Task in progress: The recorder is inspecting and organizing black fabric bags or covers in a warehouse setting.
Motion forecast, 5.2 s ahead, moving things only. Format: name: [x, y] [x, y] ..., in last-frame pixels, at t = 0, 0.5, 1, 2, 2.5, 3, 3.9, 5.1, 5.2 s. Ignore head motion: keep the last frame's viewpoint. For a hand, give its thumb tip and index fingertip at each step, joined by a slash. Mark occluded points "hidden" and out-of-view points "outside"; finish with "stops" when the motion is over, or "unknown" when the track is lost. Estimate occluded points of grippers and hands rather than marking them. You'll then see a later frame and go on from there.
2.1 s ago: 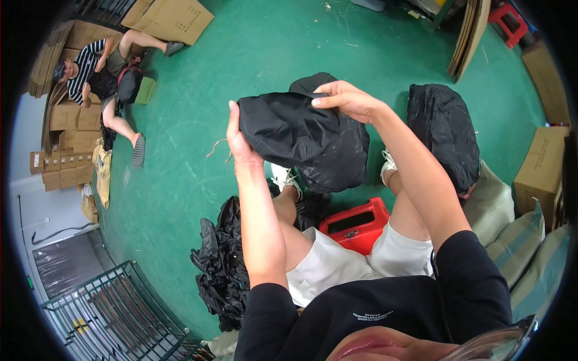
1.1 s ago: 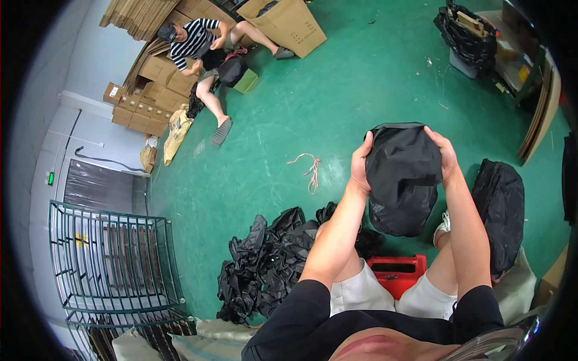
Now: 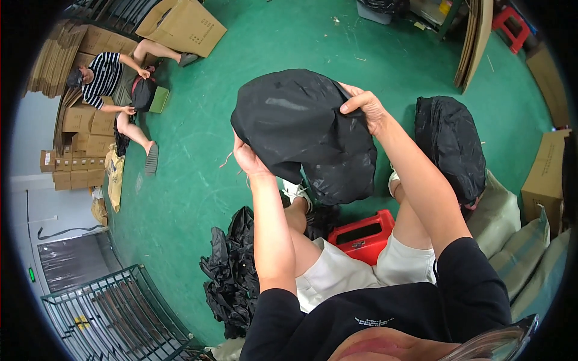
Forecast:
black fabric cover: [298, 119] [294, 128] [299, 119] [327, 94] [337, 114] [320, 101] [315, 90] [333, 144] [333, 143]
left hand: [238, 127]/[248, 110] [227, 133]/[235, 118] [234, 130]/[243, 113] [315, 124]/[302, 97] [270, 105]/[296, 98] [275, 104]/[284, 93] [276, 101]/[282, 100] [317, 184]/[305, 192] [319, 185]/[308, 194]
right hand: [345, 108]/[320, 89] [339, 81]/[330, 91] [350, 81]/[330, 83] [365, 65]/[346, 69] [380, 64]/[363, 67] [354, 72]/[348, 72] [349, 85]/[341, 87] [363, 169]/[371, 164] [363, 169]/[371, 167]

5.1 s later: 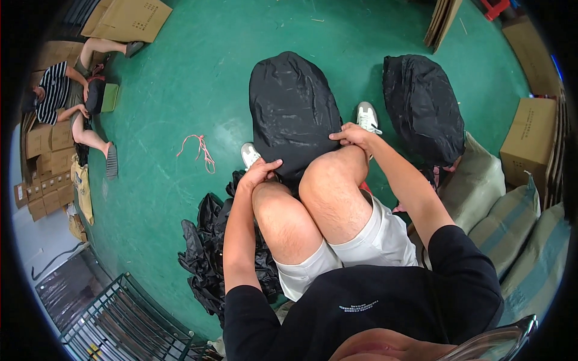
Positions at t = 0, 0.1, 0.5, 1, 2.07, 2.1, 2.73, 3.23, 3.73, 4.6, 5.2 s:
left hand: [280, 159]/[269, 170] [283, 160]/[272, 171] [288, 176]/[279, 183] [291, 180]/[290, 184] [273, 139]/[272, 146] [277, 143]/[275, 151] [249, 114]/[256, 118] [273, 114]/[266, 109] unknown
right hand: [330, 137]/[339, 131] [331, 138]/[338, 134] [333, 148]/[336, 147] [286, 105]/[276, 82] [310, 98]/[305, 80] [310, 98]/[305, 79] unknown

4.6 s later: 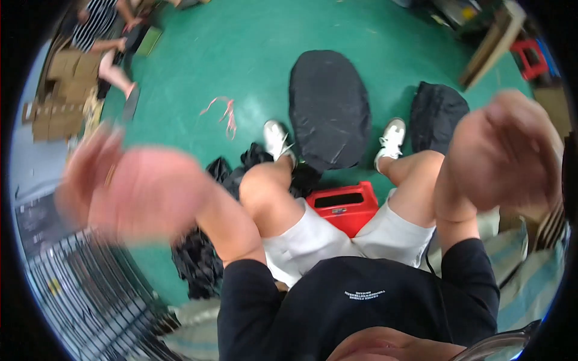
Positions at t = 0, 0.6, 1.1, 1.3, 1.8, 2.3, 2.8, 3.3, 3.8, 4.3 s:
black fabric cover: hidden hidden hidden hidden hidden [274, 197] [264, 198] [226, 194] [264, 34] [318, 82]
left hand: [102, 249]/[97, 216] [306, 185]/[299, 171] [287, 185]/[289, 182] [265, 186]/[266, 184] [298, 202]/[291, 194] [284, 212]/[284, 211] [258, 192]/[261, 196] [178, 178]/[179, 178] [297, 54]/[283, 70] [317, 79]/[304, 91]
right hand: [516, 161]/[520, 119] [368, 128]/[359, 108] [353, 134]/[344, 115] [353, 134]/[345, 115] unknown

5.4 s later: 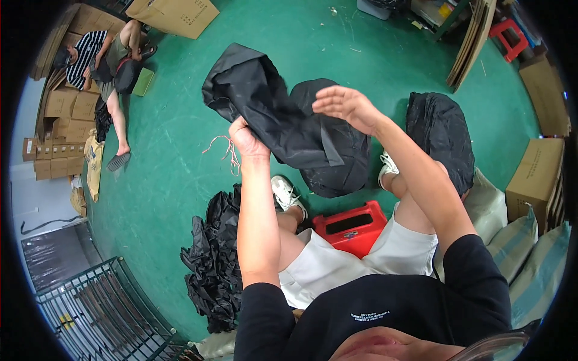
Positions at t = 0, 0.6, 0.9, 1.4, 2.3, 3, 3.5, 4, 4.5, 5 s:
black fabric cover: [262, 106] [303, 116] [309, 112] [311, 127] [323, 134] [310, 128] [316, 112] [319, 114] [285, 115] [303, 108]
left hand: [250, 115]/[256, 97] [286, 109]/[289, 97] [286, 110]/[280, 100] [304, 106]/[299, 98] [317, 120]/[315, 104] [276, 110]/[286, 98] [284, 115]/[273, 112] [293, 115]/[294, 111] [244, 110]/[238, 125] [248, 114]/[243, 121]
right hand: [339, 115]/[317, 100] [332, 83]/[325, 84] [335, 79]/[332, 89] [330, 94]/[330, 88] [345, 95]/[333, 87] [331, 115]/[327, 99] [348, 92]/[360, 88] [358, 85]/[375, 88] [338, 114]/[341, 106] [356, 97]/[364, 95]

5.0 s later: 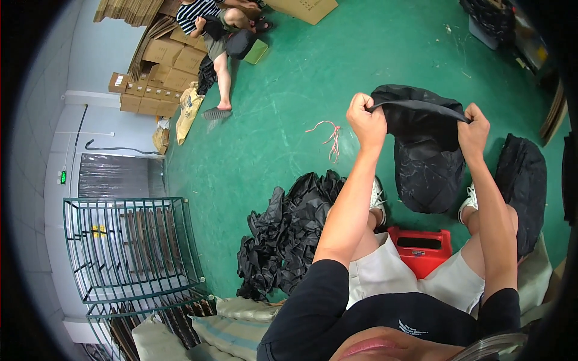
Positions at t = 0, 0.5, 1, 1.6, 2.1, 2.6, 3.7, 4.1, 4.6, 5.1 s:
black fabric cover: [420, 116] [405, 114] [409, 114] [434, 132] [436, 127] [420, 111] [433, 123] [421, 142] [408, 146] [417, 142]
left hand: [371, 105]/[366, 110] [370, 104]/[367, 110] [356, 106]/[353, 112] [418, 134]/[400, 129] [416, 136]/[400, 131] [379, 101]/[376, 116] [423, 126]/[427, 113] [401, 118]/[406, 119] [357, 96]/[375, 105] [371, 103]/[388, 103]
right hand: [465, 120]/[472, 121] [436, 133]/[448, 134] [462, 127]/[468, 124] [468, 124]/[476, 122] unknown

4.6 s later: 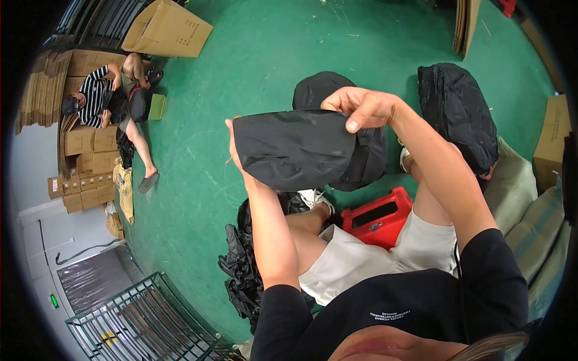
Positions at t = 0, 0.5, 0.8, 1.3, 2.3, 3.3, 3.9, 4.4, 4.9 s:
black fabric cover: [294, 149] [311, 134] [329, 123] [345, 112] [312, 111] [334, 93] [307, 98] [303, 124] [328, 100]
left hand: [228, 125]/[248, 124] [253, 119]/[268, 110] [273, 115]/[282, 104] [311, 139]/[318, 129] [243, 127]/[245, 106] [296, 113]/[297, 101] [254, 110]/[266, 96] [245, 113]/[260, 103] [311, 102]/[307, 91]
right hand: [350, 132]/[324, 129] [326, 104]/[311, 102] [343, 67]/[331, 65] [361, 57]/[344, 46] [358, 74]/[327, 64] [363, 47]/[351, 52] [349, 67]/[347, 57] [343, 86]/[339, 79] [351, 62]/[353, 56]

